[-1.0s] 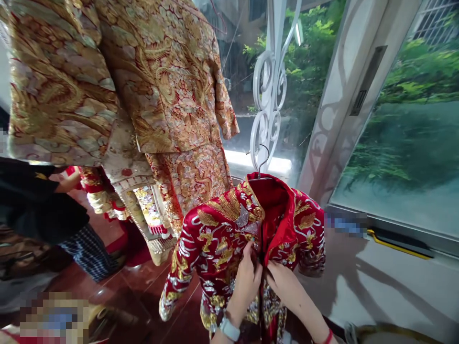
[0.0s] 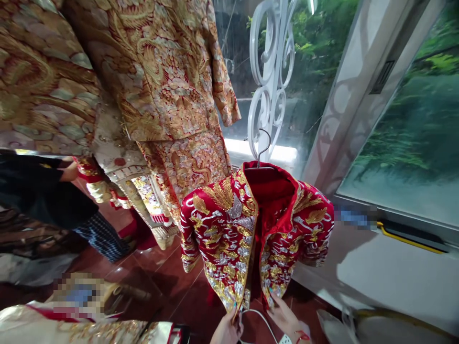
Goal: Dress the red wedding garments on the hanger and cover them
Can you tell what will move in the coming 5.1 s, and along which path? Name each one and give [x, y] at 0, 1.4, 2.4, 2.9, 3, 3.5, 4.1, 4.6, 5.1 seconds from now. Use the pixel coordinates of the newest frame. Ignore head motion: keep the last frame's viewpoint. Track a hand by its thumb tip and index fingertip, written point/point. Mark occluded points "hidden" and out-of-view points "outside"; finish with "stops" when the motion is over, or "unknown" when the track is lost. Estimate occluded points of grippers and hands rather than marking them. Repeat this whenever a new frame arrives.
red embroidered wedding jacket: [253, 239] [256, 247] [257, 248] [255, 245] [253, 245] [254, 241] [253, 246] [250, 252] [250, 245]
right hand: [271, 295]/[270, 296] [260, 342]/[256, 312] [252, 329]/[251, 323] [245, 336]/[252, 343] [244, 330]/[251, 340] [247, 307]/[255, 322] [252, 262]/[257, 278] [260, 216]/[258, 229] [316, 221]/[333, 202]

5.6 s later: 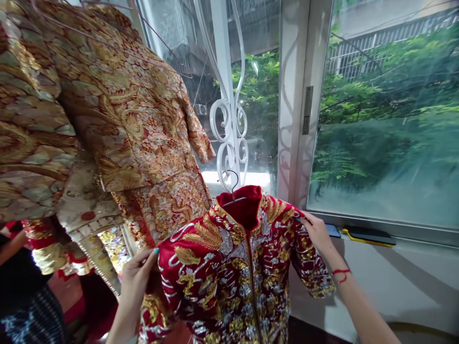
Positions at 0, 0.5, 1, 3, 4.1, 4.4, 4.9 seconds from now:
red embroidered wedding jacket: [240, 277] [237, 285] [239, 283] [238, 282] [246, 280] [251, 275] [245, 272]
left hand: [162, 250]/[159, 256] [149, 297]/[152, 288] [164, 267]/[161, 254] [216, 293]/[216, 284] unknown
right hand: [301, 217]/[293, 212] [284, 216]/[278, 208] [279, 207]/[283, 208] [330, 289]/[331, 286] [294, 219]/[293, 220] [295, 210]/[294, 213] [302, 224]/[295, 223]

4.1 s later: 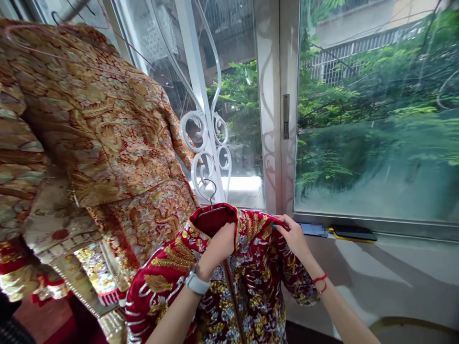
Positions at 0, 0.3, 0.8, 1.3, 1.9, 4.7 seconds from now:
right hand: [276, 224]/[276, 225] [277, 215]/[277, 218] [286, 229]/[279, 228] [257, 221]/[252, 205] [248, 223]/[237, 206] outside

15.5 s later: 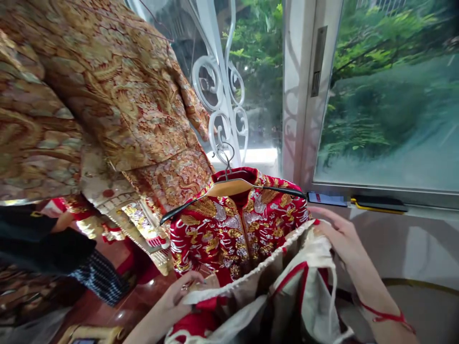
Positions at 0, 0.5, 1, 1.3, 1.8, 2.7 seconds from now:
cream skirt with red trim: [265, 296] [268, 261] [277, 231] [279, 233] [278, 236] [262, 240]
left hand: [196, 308]/[206, 282] [230, 241]/[239, 213] [252, 192]/[243, 171] [250, 193]/[246, 172] [250, 198]/[244, 176] [235, 231]/[235, 214]
right hand: [314, 226]/[306, 210] [306, 178]/[298, 178] [292, 168]/[286, 171] [297, 164]/[290, 164] [278, 171]/[272, 169] [273, 195]/[258, 188]

